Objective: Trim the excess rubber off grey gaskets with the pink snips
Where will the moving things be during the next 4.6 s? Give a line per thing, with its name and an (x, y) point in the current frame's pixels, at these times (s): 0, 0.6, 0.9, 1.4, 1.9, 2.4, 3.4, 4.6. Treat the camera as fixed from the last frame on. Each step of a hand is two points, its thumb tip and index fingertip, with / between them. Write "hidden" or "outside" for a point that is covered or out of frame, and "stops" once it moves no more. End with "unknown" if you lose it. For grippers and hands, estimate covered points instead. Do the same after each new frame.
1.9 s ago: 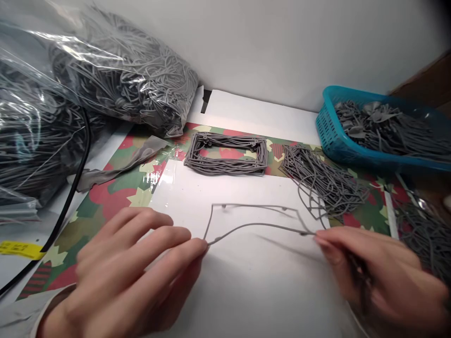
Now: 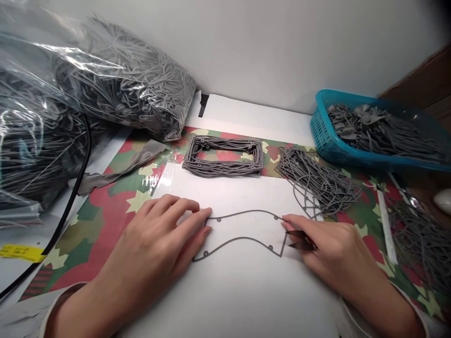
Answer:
grey rectangular rubber gasket: (242, 229) (246, 221) (233, 155) (225, 151) (222, 151) hidden hidden hidden
pink snips with dark blades: (302, 240) (325, 207) (296, 147) (267, 138) (264, 137) (328, 123) (308, 134) hidden
left hand: (205, 228)/(211, 215) (199, 204)/(197, 213) (192, 140)/(193, 146) (189, 135)/(187, 134) (191, 133)/(185, 130) (196, 125)/(190, 122) (205, 129)/(198, 126) (259, 183)/(255, 169)
right hand: (311, 234)/(285, 227) (297, 192)/(297, 202) (275, 138)/(274, 146) (248, 139)/(250, 140) (248, 144)/(251, 141) (306, 137)/(305, 141) (295, 145)/(299, 148) (419, 84)/(428, 98)

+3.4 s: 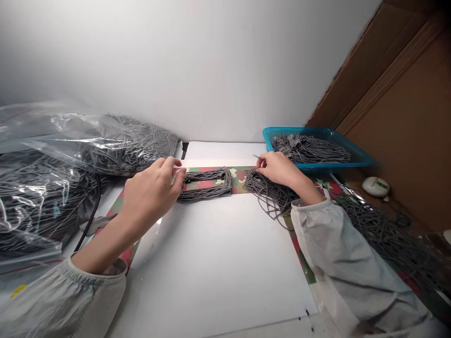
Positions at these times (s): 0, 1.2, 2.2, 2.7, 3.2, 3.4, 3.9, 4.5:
grey rectangular rubber gasket: hidden (255, 169) (247, 180) (241, 170) (216, 242) stops
pink snips with dark blades: (260, 159) (293, 125) (286, 130) (306, 124) (273, 233) (273, 225) (263, 236) (265, 240)
left hand: (184, 170)/(180, 168) (223, 198)/(223, 190) (230, 203)/(228, 206) (213, 184)/(208, 193) (187, 227)/(187, 222) (176, 228)/(181, 226) (157, 237)/(180, 228) (158, 238)/(179, 230)
right hand: (254, 168)/(259, 169) (266, 139)/(268, 144) (252, 146)/(257, 154) (266, 141)/(273, 143) (257, 237)/(259, 239) (257, 227)/(255, 232) (256, 232)/(247, 227) (258, 234)/(248, 229)

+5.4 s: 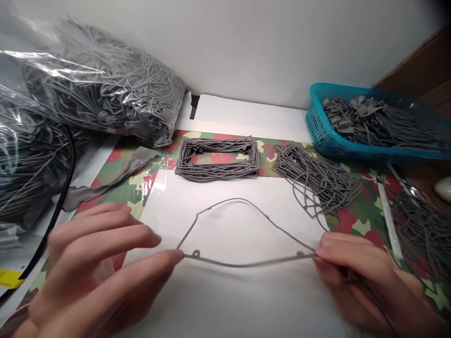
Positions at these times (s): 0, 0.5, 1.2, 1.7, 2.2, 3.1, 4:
pink snips with dark blades: (354, 280) (341, 276) (333, 272) (329, 270) stops
left hand: (154, 244)/(165, 256) (152, 233)/(184, 243) (152, 235)/(185, 242) (159, 235)/(186, 242) (157, 235)/(184, 243) (160, 236)/(184, 246) (160, 237)/(187, 246)
right hand: (322, 255)/(315, 258) (306, 241)/(297, 244) (302, 238)/(292, 239) stops

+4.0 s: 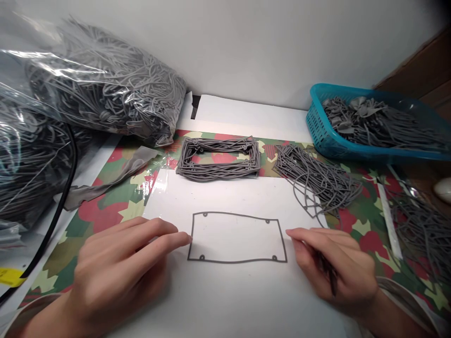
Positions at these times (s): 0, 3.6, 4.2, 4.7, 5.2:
grey rectangular rubber gasket: (236, 237) (236, 237) (237, 236) (240, 247) (242, 253)
pink snips with dark blades: (328, 269) (295, 247) (305, 245) (317, 260) (323, 271)
right hand: (300, 238)/(290, 239) (296, 241)/(279, 236) (291, 243)/(281, 244) (287, 269)/(275, 257) (289, 277)/(280, 277)

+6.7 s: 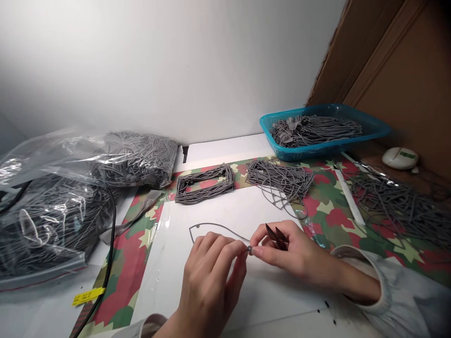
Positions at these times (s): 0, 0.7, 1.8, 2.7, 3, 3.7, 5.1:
pink snips with dark blades: (278, 238) (279, 237) (279, 242) (274, 247) (262, 231) (258, 241) (258, 242)
left hand: (236, 250)/(247, 255) (238, 253)/(248, 255) (238, 249)/(247, 252) (241, 241)/(240, 242) (239, 237)/(239, 232) (240, 242)/(242, 237) (241, 243)/(245, 246)
right hand: (247, 259)/(254, 257) (246, 259)/(253, 257) (246, 265)/(251, 260) (246, 258)/(243, 255) (256, 228)/(249, 241) (253, 241)/(251, 252) (251, 245)/(252, 250)

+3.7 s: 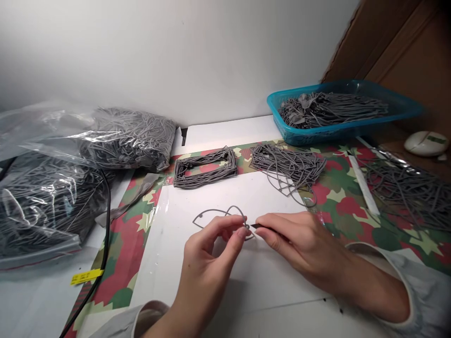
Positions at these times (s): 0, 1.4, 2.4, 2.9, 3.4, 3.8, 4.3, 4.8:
left hand: (244, 229)/(245, 224) (245, 231)/(249, 234) stops

